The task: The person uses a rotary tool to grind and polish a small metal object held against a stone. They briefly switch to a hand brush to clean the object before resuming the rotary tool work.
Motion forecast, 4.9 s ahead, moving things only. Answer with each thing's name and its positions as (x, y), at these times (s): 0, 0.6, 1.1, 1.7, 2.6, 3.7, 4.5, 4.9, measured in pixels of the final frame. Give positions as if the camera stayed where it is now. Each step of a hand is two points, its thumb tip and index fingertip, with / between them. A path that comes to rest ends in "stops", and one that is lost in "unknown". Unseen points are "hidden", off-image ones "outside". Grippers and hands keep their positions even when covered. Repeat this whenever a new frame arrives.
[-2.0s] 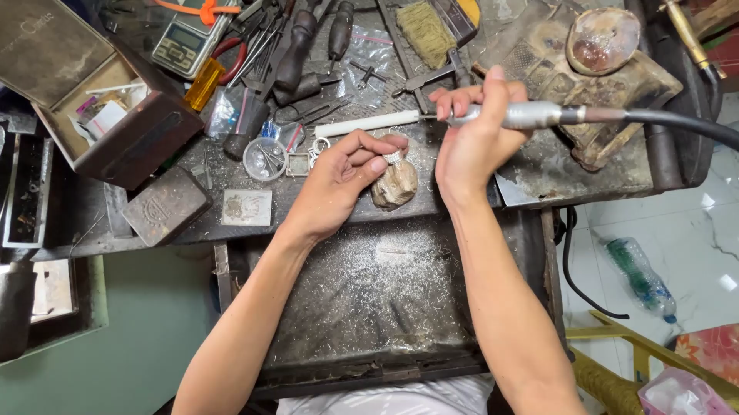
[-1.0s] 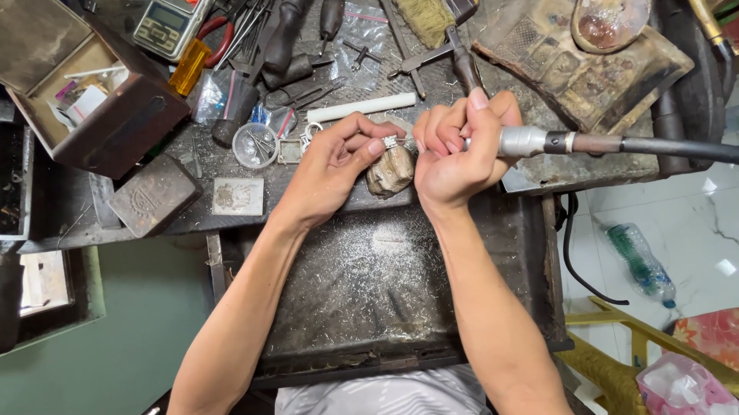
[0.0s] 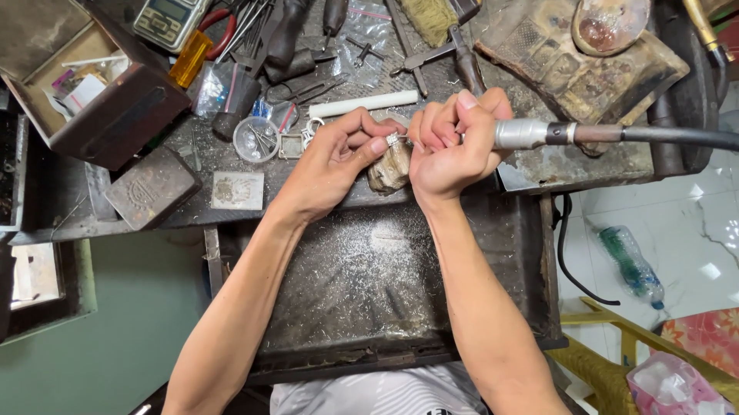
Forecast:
silver rotary tool handpiece: (515, 134) (517, 133) (529, 141) (514, 142) (514, 137) (534, 101) (512, 91) (520, 96)
left hand: (386, 140)/(393, 140) (387, 140)/(390, 140) (388, 141)/(394, 133) (388, 141)/(394, 139) (389, 140)/(394, 138) (379, 136)/(385, 108) (373, 129)/(389, 119) (382, 137)/(393, 122)
right hand: (462, 93)/(470, 129) (462, 93)/(470, 129) (479, 97)/(482, 132) (459, 101)/(467, 136) (457, 99)/(466, 133) (497, 54)/(492, 89) (479, 47)/(472, 79) (486, 50)/(478, 84)

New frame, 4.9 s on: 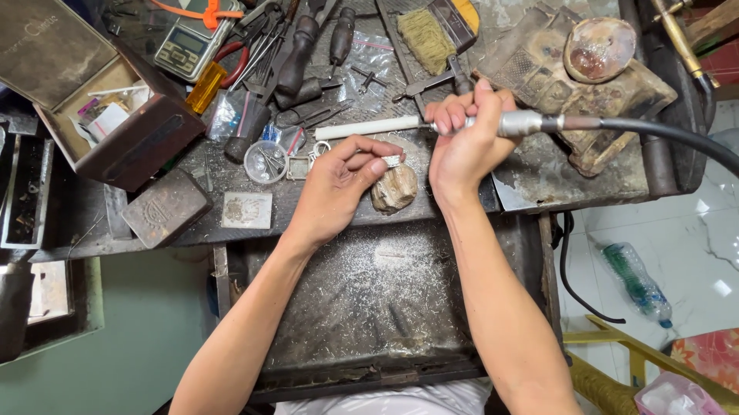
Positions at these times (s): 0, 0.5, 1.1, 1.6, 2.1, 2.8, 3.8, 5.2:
silver rotary tool handpiece: (516, 123) (524, 154) (514, 157) (513, 156) (512, 160) (502, 159) (507, 158) (526, 161)
left hand: (386, 161)/(396, 147) (390, 165)/(395, 154) (391, 164)/(398, 161) (392, 164)/(399, 160) (392, 166)/(395, 162) (393, 166)/(398, 163) (396, 164)/(395, 163) (386, 165)/(400, 152)
right hand: (483, 81)/(476, 112) (478, 115)/(478, 150) (462, 120)/(467, 151) (459, 120)/(466, 153) (458, 122)/(465, 156) (446, 126)/(456, 155) (450, 123)/(460, 155) (473, 127)/(480, 156)

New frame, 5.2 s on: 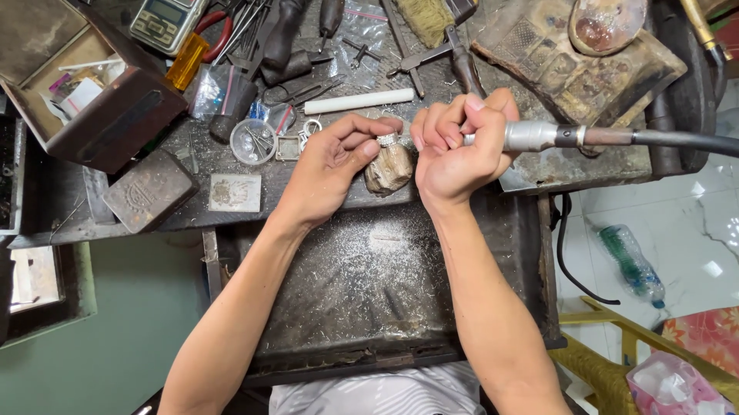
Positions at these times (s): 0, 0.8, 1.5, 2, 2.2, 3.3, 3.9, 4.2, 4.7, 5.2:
silver rotary tool handpiece: (524, 136) (508, 139) (512, 142) (511, 137) (511, 135) (528, 75) (512, 95) stops
small silver ring: (387, 139) (389, 140) (390, 139) (390, 140) (389, 139) (372, 124) (366, 129) (364, 131) (345, 121) (337, 96)
yellow-handled bristle brush: (434, 14) (434, 14) (434, 14) (434, 14) (434, 14) (434, 14) (434, 14) outside outside (381, 103)
left hand: (378, 141)/(392, 128) (383, 142)/(395, 130) (385, 143)/(389, 134) (385, 142)/(391, 134) (387, 143)/(392, 136) (373, 127)/(380, 107) (375, 140)/(379, 114) (374, 144)/(376, 118) (351, 122)/(352, 115) (342, 101)/(341, 86)
right hand: (469, 99)/(476, 131) (448, 102)/(461, 131) (451, 107)/(462, 137) (451, 105)/(463, 134) (451, 101)/(463, 132) (550, 47)/(538, 56) (492, 40)/outside (451, 46)/outside outside (420, 118)/(374, 104)

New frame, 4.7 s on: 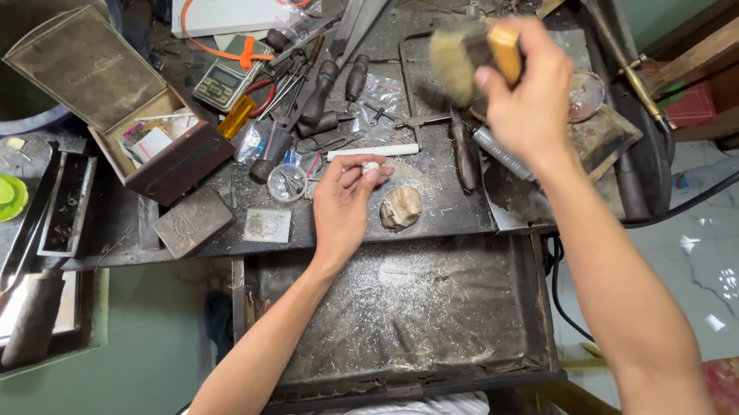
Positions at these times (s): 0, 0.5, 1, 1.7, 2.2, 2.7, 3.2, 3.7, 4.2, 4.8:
small silver ring: (371, 167) (363, 148) (370, 161) (377, 241) (387, 246) (385, 242) (370, 257) (365, 272) (383, 280) hidden
yellow-handled bristle brush: (476, 55) (401, 154) (440, 179) (434, 249) (465, 224) (447, 236) (433, 289) (405, 258) (391, 263) (418, 256)
left hand: (376, 168)/(376, 163) (367, 152)/(366, 140) (375, 163)/(374, 153) (379, 244)/(383, 232) (392, 248)/(392, 238) (385, 250)/(385, 233) (375, 261)/(376, 254) (379, 273)/(378, 263) (392, 287)/(392, 267) (378, 323)/(419, 300)
right hand: (486, 71)/(493, 32) (431, 166)/(396, 155) (480, 184)/(434, 192) (467, 265)/(433, 253) (489, 237)/(465, 222) (466, 256)/(437, 237) (442, 310)/(446, 280) (423, 273)/(415, 240) (427, 268)/(406, 259) (426, 263)/(412, 225)

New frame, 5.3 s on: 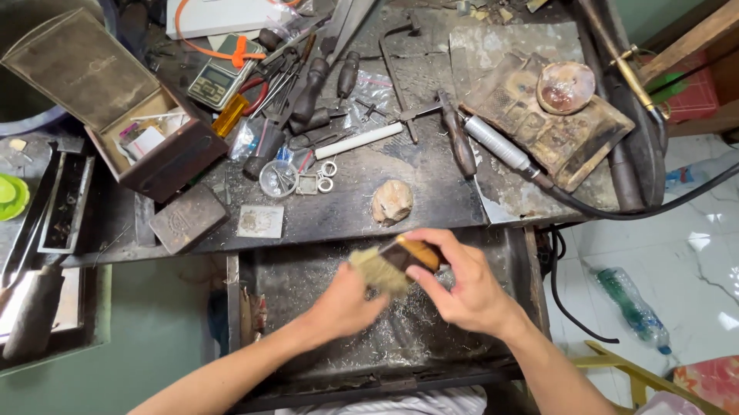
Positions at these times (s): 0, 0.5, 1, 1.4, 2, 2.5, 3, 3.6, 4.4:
small silver ring: hidden (360, 262) (358, 261) (375, 282) (339, 263) (327, 254) (345, 260) (366, 252) (361, 243)
yellow-handled bristle brush: (395, 261) (405, 214) (372, 154) (347, 160) (330, 202) (344, 230) (385, 247) (412, 234) (395, 235)
left hand: (392, 293)/(405, 295) (373, 270)/(374, 246) (353, 270)/(362, 251) (364, 285)/(377, 279) (344, 271)/(342, 257) (339, 266)/(337, 246) (338, 249)/(343, 261) (364, 256)/(359, 239) (370, 249)/(362, 240)
right hand: (412, 272)/(408, 239) (433, 227)/(433, 208) (423, 161)/(388, 150) (358, 184)/(351, 178) (367, 220)/(352, 208) (393, 247)/(349, 235) (395, 257)/(397, 244) (426, 252)/(425, 218) (426, 249)/(411, 236)

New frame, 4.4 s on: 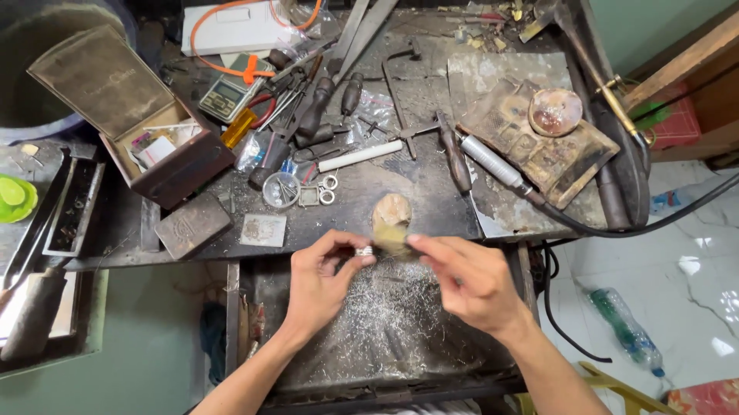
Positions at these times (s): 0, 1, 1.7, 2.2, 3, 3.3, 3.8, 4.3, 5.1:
yellow-handled bristle brush: (398, 243) (436, 224) (398, 252) (392, 257) (453, 98) (438, 86) (387, 76) stops
right hand: (428, 258)/(414, 245) (463, 246)/(433, 236) (427, 259)/(413, 251) (429, 262)/(412, 254) (473, 96)/(491, 80) (457, 82)/(471, 62) (441, 117)/(451, 88) (428, 196)/(424, 196) (446, 210)/(431, 205)

